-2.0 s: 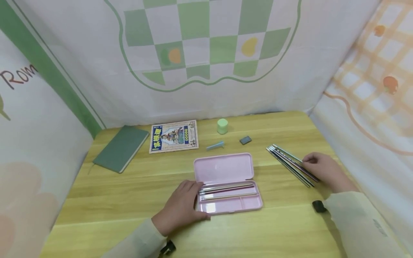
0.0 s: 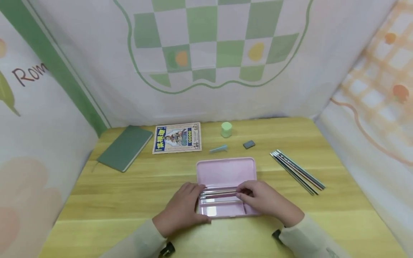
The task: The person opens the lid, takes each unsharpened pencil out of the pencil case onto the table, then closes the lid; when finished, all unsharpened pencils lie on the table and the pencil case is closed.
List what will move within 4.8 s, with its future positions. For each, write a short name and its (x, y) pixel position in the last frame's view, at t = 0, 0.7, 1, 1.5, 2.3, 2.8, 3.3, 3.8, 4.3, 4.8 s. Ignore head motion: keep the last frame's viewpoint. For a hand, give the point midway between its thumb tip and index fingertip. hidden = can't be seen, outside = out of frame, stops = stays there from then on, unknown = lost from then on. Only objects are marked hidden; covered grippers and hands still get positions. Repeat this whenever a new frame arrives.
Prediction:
yellow pencil: (228, 201) (230, 202) (230, 202) (230, 202) (230, 199) (231, 194) (252, 179) (272, 172) (284, 166) (301, 163)
right hand: (245, 195) (244, 203) (245, 204) (245, 205) (248, 201) (249, 198) (270, 184) (289, 177) (301, 172) (314, 168)

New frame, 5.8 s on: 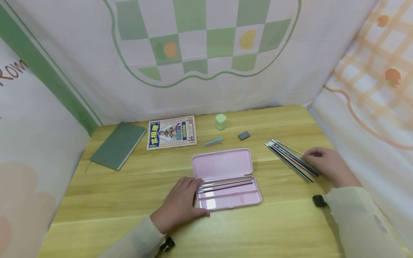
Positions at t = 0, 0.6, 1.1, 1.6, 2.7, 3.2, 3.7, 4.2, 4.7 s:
right hand: (310, 157) (310, 157) (273, 162) (247, 183) (242, 186) (241, 190) (242, 191) (243, 188) (250, 183)

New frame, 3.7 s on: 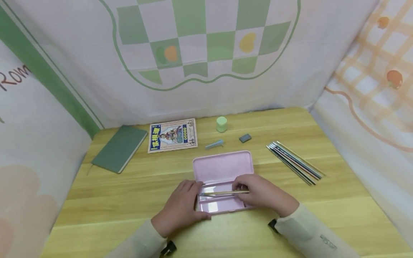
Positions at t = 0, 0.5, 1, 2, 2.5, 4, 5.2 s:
pale gold pencil: (228, 193) (228, 189) (232, 183) (261, 167) (276, 158) (288, 166) (288, 168)
right hand: (244, 194) (244, 191) (252, 186) (279, 171) (293, 165) (301, 169) (251, 190)

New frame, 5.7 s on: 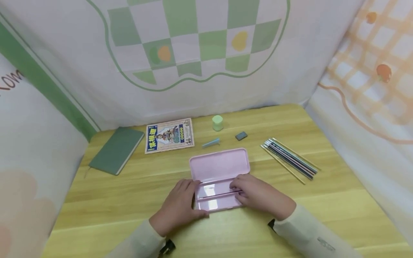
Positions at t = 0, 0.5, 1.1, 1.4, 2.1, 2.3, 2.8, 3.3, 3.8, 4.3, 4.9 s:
dark red pencil: (225, 194) (225, 194) (225, 194) (225, 193) (226, 189) (226, 188) (232, 184) (249, 171) (267, 159) (277, 154) (281, 158)
right hand: (242, 192) (241, 192) (242, 193) (242, 194) (244, 188) (244, 187) (251, 184) (268, 174) (284, 163) (294, 161) (297, 163)

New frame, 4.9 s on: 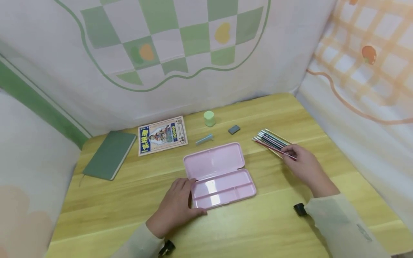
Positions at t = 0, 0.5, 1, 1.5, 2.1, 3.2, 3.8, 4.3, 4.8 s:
pink pencil case: (219, 176) (219, 176) (219, 176) (219, 176) (219, 176) (219, 176) (220, 176) (221, 187) (221, 188)
left hand: (210, 194) (209, 194) (209, 194) (210, 194) (209, 194) (209, 192) (207, 194) (202, 187) (208, 193)
right hand: (290, 153) (290, 160) (290, 164) (291, 165) (279, 157) (239, 141) (243, 142) (251, 166) (247, 185)

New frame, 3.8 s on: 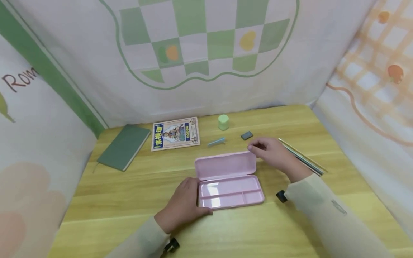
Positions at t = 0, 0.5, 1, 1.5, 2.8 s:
pink pencil case: (229, 180) (230, 190) stops
right hand: (256, 148) (263, 173) (257, 191) (255, 189) (254, 187)

